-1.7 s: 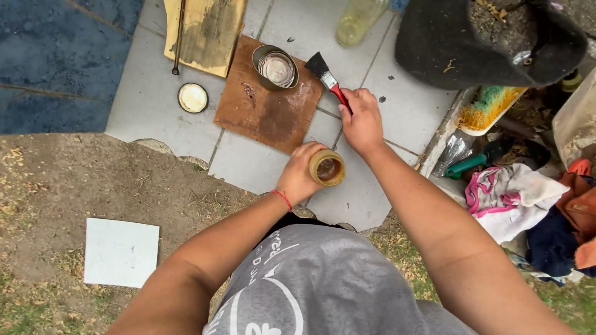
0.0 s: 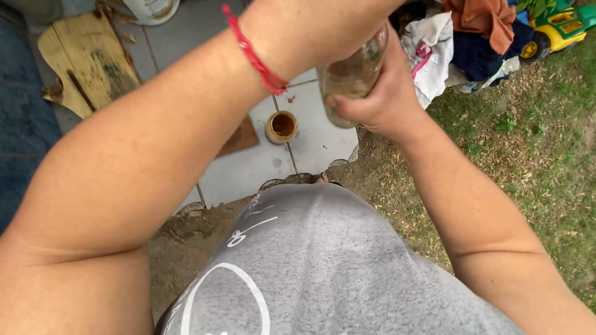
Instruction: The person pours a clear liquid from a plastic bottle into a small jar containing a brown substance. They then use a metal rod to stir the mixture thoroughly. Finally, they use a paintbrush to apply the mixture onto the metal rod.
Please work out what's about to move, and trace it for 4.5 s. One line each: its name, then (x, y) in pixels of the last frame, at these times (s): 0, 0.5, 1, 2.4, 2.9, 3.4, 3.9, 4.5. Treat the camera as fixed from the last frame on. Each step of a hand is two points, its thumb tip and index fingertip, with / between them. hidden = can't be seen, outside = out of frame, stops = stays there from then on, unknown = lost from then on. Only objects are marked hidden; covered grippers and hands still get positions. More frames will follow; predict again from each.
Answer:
clear plastic bottle: (352, 79) (373, 61) (343, 91) (339, 128) (339, 129) (334, 129) (329, 135) (323, 118)
white bottle cap: hidden hidden (300, 71) hidden (231, 176) (239, 162) (273, 130) (271, 111)
right hand: (329, 96)/(349, 19) (353, 67)/(374, 16) (343, 124)/(344, 76) (346, 146)/(341, 113) (343, 146)/(339, 112) (335, 149)/(332, 117) (323, 159)/(318, 115) (322, 129)/(332, 91)

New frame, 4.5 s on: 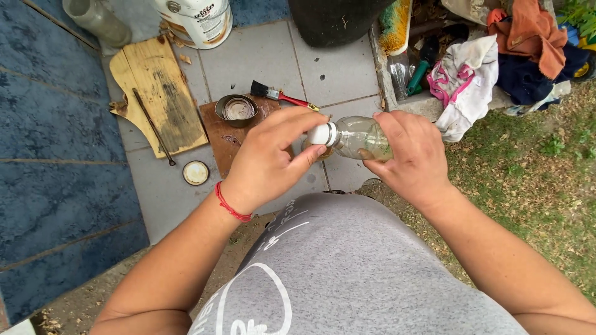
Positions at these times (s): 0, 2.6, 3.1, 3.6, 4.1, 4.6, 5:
red-handled paintbrush: (282, 97) (288, 108) stops
clear plastic bottle: (361, 138) hidden (251, 51) hidden hidden hidden hidden
dark metal rod: (153, 126) (153, 126) (153, 126) (177, 132) (302, 109) (345, 149) (311, 146)
right hand: (363, 150)/(376, 115) (308, 110)/(300, 110) (324, 101)/(314, 90) (359, 138)/(345, 126) (342, 152)/(338, 129) (379, 156)/(380, 156) (325, 151)/(322, 148)

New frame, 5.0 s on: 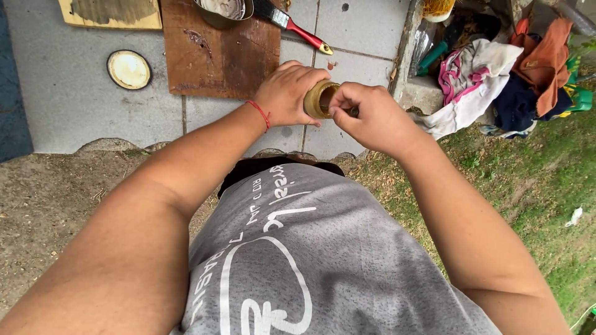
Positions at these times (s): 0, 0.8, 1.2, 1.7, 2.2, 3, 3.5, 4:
dark metal rod: (348, 110) (335, 102) (334, 97) (330, 110) (336, 95) (333, 100) (323, 103) (326, 108)
left hand: (320, 127)/(329, 76) (315, 121)/(324, 81) stops
right hand: (333, 111)/(329, 106) (339, 97)/(350, 122) (341, 95)/(353, 116) (338, 107)/(356, 125) (348, 98)/(356, 123) (349, 96)/(363, 125) (331, 97)/(346, 120) (337, 99)/(350, 123)

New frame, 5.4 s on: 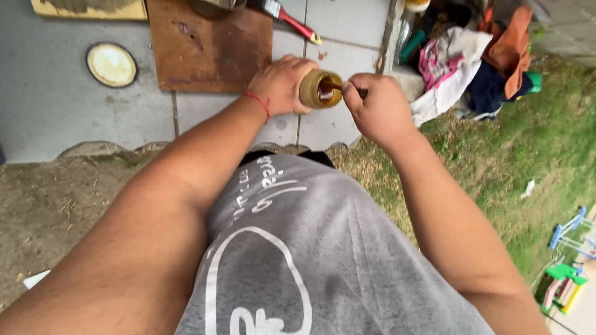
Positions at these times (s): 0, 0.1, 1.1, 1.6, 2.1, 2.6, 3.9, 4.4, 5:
dark metal rod: (342, 88) (343, 99) (349, 103) (358, 102) (355, 93) (348, 96) (344, 91) (343, 99) (341, 87)
right hand: (348, 90)/(364, 112) (349, 96)/(359, 115) (357, 100)/(373, 123) (369, 93)/(374, 120) (363, 93)/(374, 117) (355, 95)/(364, 118) (348, 97)/(360, 116) (340, 97)/(357, 118) (349, 89)/(361, 111)

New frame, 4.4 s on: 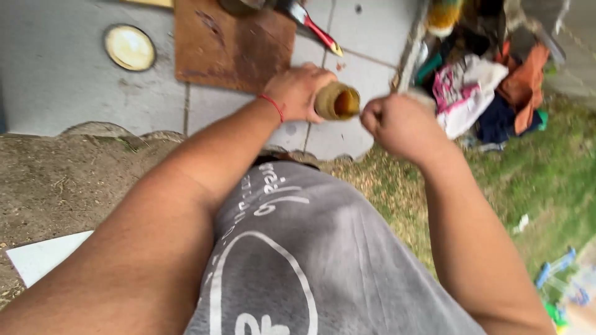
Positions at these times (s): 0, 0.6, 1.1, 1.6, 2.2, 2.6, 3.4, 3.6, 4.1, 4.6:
dark metal rod: (359, 114) (359, 101) (362, 101) (345, 125) (345, 125) (345, 125) (345, 125) (345, 125) (347, 128) (350, 129)
right hand: (357, 111)/(370, 134) (366, 104)/(376, 128) (362, 108)/(369, 123) (373, 138)/(369, 134) (359, 107)/(367, 106) (437, 128)/(433, 137) (398, 145)/(393, 137) (374, 131)/(374, 118) (344, 140)/(345, 121) (375, 111)/(362, 112)

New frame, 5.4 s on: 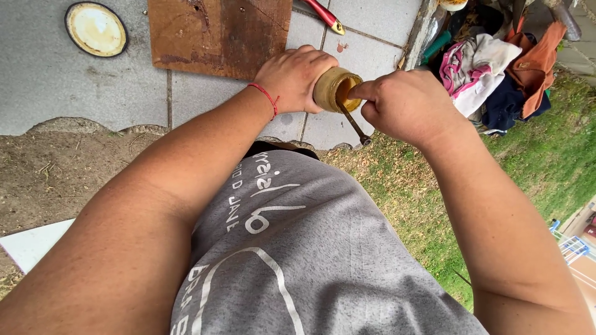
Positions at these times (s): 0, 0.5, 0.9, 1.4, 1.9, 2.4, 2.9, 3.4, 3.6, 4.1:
dark metal rod: (352, 122) (352, 122) (352, 122) (352, 122) (352, 122) (352, 122) (352, 122) (365, 114) (384, 106) (368, 99)
right hand: (371, 102)/(351, 94) (373, 104)/(360, 99) (403, 98)/(386, 88) (392, 104)/(387, 87) (381, 70)/(370, 57) (416, 124)/(401, 111) (388, 134)/(382, 113) (366, 133)/(361, 121) (391, 120)/(385, 110) (372, 106)/(371, 98)

